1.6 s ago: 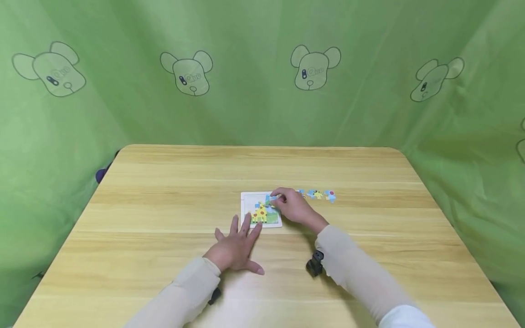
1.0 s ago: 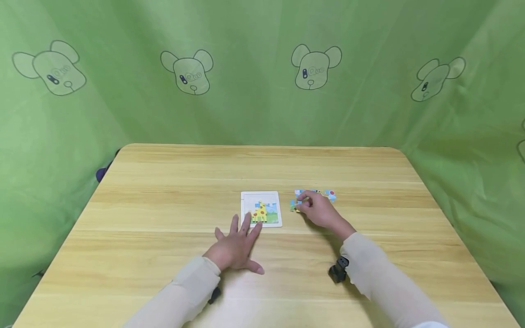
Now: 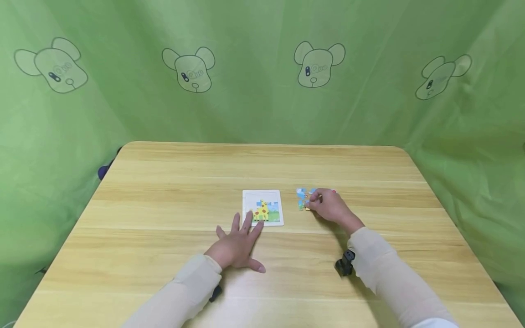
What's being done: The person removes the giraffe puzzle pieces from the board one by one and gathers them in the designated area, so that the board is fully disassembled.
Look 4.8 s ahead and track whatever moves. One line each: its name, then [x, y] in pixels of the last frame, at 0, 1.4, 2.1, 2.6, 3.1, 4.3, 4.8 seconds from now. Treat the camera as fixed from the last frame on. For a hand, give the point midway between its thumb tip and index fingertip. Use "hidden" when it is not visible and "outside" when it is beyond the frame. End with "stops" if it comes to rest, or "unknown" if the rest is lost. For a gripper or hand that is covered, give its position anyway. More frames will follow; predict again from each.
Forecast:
right hand: [321, 203] [321, 204] [307, 198] [287, 200] [277, 204] [271, 202] [272, 205]

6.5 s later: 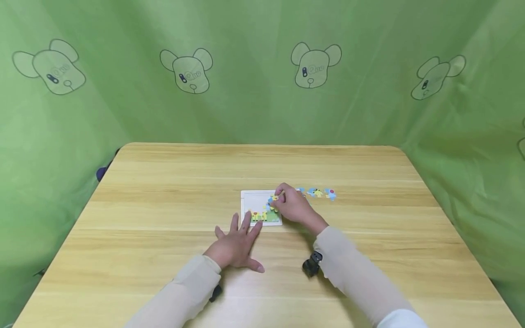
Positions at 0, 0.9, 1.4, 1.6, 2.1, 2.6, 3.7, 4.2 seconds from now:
yellow giraffe body puzzle piece: [273, 203] [310, 207] [319, 208] [318, 208] [317, 208] hidden [318, 207] [318, 207]
right hand: [285, 199] [322, 203] [331, 203] [331, 203] [331, 202] [318, 197] [283, 203] [280, 206]

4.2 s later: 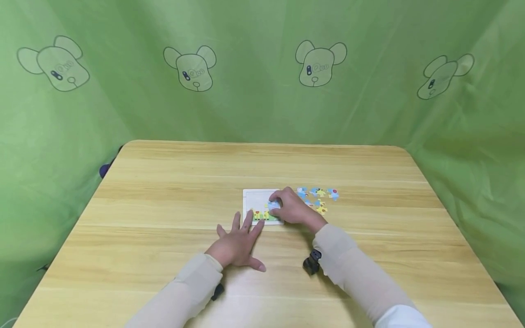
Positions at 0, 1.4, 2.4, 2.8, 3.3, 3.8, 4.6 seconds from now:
light blue sky puzzle piece: [274, 205] [273, 205] [285, 202] [302, 201] [331, 200] [337, 206] [337, 206]
right hand: [282, 206] [285, 205] [297, 200] [315, 199] [341, 199] [352, 202] [351, 205]

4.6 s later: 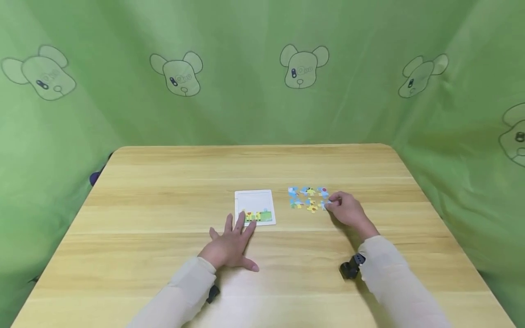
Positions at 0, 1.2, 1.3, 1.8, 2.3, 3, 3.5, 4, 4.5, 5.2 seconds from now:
green puzzle piece with yellow edge: hidden [243, 216] [243, 216] [243, 216] [243, 216] [243, 216] [243, 215] [244, 211] [263, 211] [291, 217]
right hand: [339, 202] [320, 191] [311, 190] [275, 197] [258, 208] [256, 212] [256, 211] [257, 210] [274, 205] [303, 211]

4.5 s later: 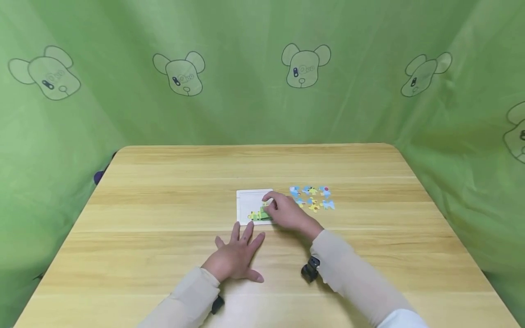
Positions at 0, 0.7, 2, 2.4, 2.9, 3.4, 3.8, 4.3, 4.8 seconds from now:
green puzzle piece with yellow edge: [265, 210] [293, 216] [301, 219] [299, 220] [299, 220] [302, 217] stops
right hand: [276, 204] [305, 211] [315, 215] [313, 216] [313, 215] [310, 210] [290, 206] [272, 214] [272, 217]

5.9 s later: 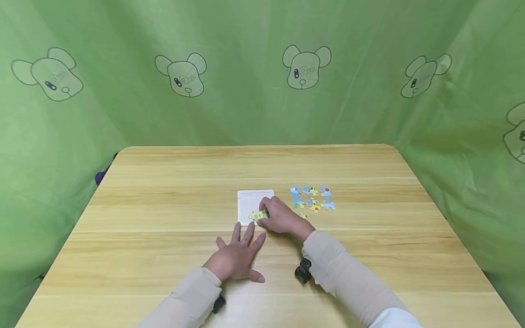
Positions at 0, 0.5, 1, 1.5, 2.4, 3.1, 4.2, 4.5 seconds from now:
giraffe legs puzzle piece: [256, 216] [257, 216] [256, 215] [271, 205] [308, 205] [317, 218] stops
right hand: [272, 216] [272, 215] [272, 216] [285, 205] [323, 202] [332, 215] stops

